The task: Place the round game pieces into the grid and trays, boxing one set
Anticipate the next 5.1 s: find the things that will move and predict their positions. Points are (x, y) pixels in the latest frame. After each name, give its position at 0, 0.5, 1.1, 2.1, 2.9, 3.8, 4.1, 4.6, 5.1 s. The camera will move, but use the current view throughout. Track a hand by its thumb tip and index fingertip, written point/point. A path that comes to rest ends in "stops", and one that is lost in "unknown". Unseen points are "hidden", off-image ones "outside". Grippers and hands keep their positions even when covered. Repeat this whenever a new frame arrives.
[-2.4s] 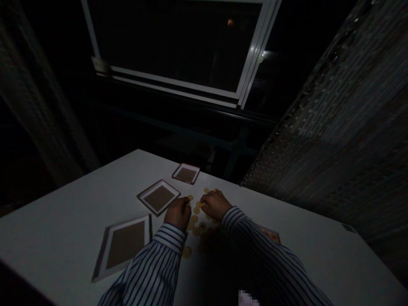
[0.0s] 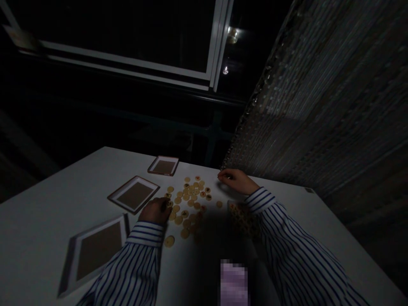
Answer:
left hand: (170, 206)/(169, 200) (169, 188)/(167, 185) (158, 189)/(158, 183) (162, 190)/(164, 185) (165, 191)/(167, 187) (180, 193)/(179, 189) stops
right hand: (220, 178)/(217, 178) (225, 178)/(221, 177) (209, 184)/(206, 183) (197, 191)/(198, 189) (190, 196)/(191, 191) (184, 197)/(182, 191) (184, 197)/(182, 191) (188, 196)/(185, 189) (217, 184)/(213, 176)

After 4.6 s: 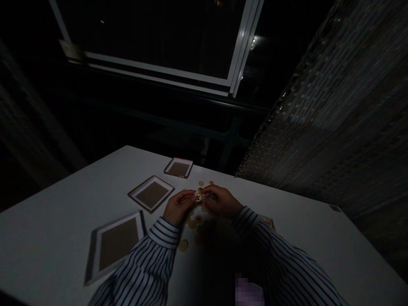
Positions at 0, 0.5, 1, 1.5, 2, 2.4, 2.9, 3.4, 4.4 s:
round wooden game piece: (199, 197) (196, 199) (220, 209) (242, 213) (250, 209) (250, 215) stops
left hand: (197, 198)/(195, 192) (197, 198)/(195, 193) (221, 210)/(217, 202) (244, 213)/(239, 207) (251, 209)/(246, 203) (252, 214)/(247, 210) (251, 214)/(246, 210) stops
right hand: (204, 201)/(201, 193) (236, 192)/(231, 184) (263, 203)/(257, 194) (273, 210)/(267, 202) (274, 210)/(268, 203) (271, 206)/(265, 201) (256, 209)/(250, 205) (252, 214)/(247, 212) (254, 215)/(248, 214)

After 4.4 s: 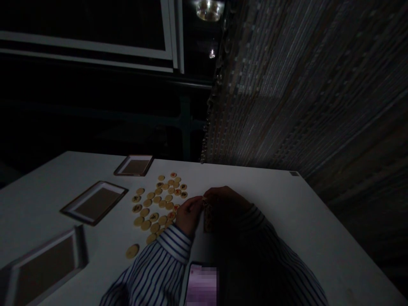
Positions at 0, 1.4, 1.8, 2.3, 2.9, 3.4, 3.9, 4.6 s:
right hand: (208, 199)/(204, 200) (210, 200)/(206, 199) (210, 197)/(205, 196) (207, 201)/(204, 197) (206, 204)/(202, 200) (215, 200)/(211, 193) (215, 201)/(213, 198) (215, 201)/(214, 199)

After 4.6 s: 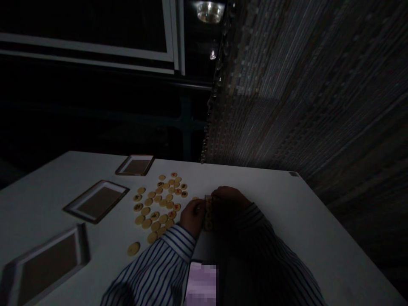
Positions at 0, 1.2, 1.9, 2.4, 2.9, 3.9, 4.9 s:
round wooden game piece: (184, 194) (184, 194) (184, 194) (184, 194) (184, 194) hidden (184, 185)
left hand: (203, 206)/(205, 202) (203, 206)/(205, 203) (203, 206)/(205, 203) (204, 206)/(205, 203) (203, 206)/(205, 203) (182, 173)/(179, 170) (185, 194)/(185, 191)
right hand: (215, 200)/(214, 199) (212, 200)/(213, 201) (212, 201)/(213, 202) (212, 201)/(213, 202) (213, 200)/(212, 198) (224, 185)/(220, 182) (205, 184)/(202, 180)

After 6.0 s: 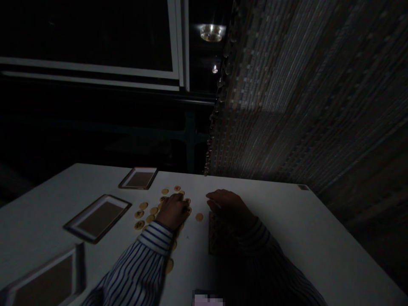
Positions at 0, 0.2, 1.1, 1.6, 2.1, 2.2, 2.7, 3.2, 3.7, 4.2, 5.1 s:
round wooden game piece: (187, 201) (190, 205) (197, 197) (205, 200) (207, 199) (207, 199) (208, 201) (210, 204) (211, 203) (212, 206) hidden
left hand: (188, 211)/(189, 208) (189, 208)/(191, 202) (197, 201)/(199, 194) (205, 205)/(205, 198) (208, 201)/(207, 198) (208, 201)/(207, 199) (210, 203)/(208, 201) (209, 203)/(208, 201) (208, 202)/(208, 198) (209, 206)/(211, 201) (208, 220)/(214, 209)
right hand: (210, 202)/(206, 196) (210, 202)/(206, 196) (210, 202)/(206, 197) (209, 202)/(205, 197) (212, 202)/(206, 200) (211, 203)/(205, 201) (214, 203)/(209, 202) (215, 204)/(210, 202) (213, 209)/(210, 202) (214, 213)/(211, 205) (227, 216)/(227, 214)

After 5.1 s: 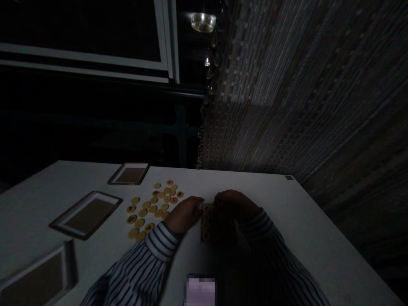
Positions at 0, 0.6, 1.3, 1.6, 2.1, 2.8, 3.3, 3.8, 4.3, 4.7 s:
left hand: (200, 210)/(206, 200) (204, 210)/(209, 209) stops
right hand: (219, 206)/(219, 204) (217, 208)/(219, 206) (218, 207)/(220, 207) (218, 209)/(219, 207) (217, 208)/(217, 207) (216, 208)/(217, 208) (217, 208)/(217, 208) (215, 204)/(212, 199) stops

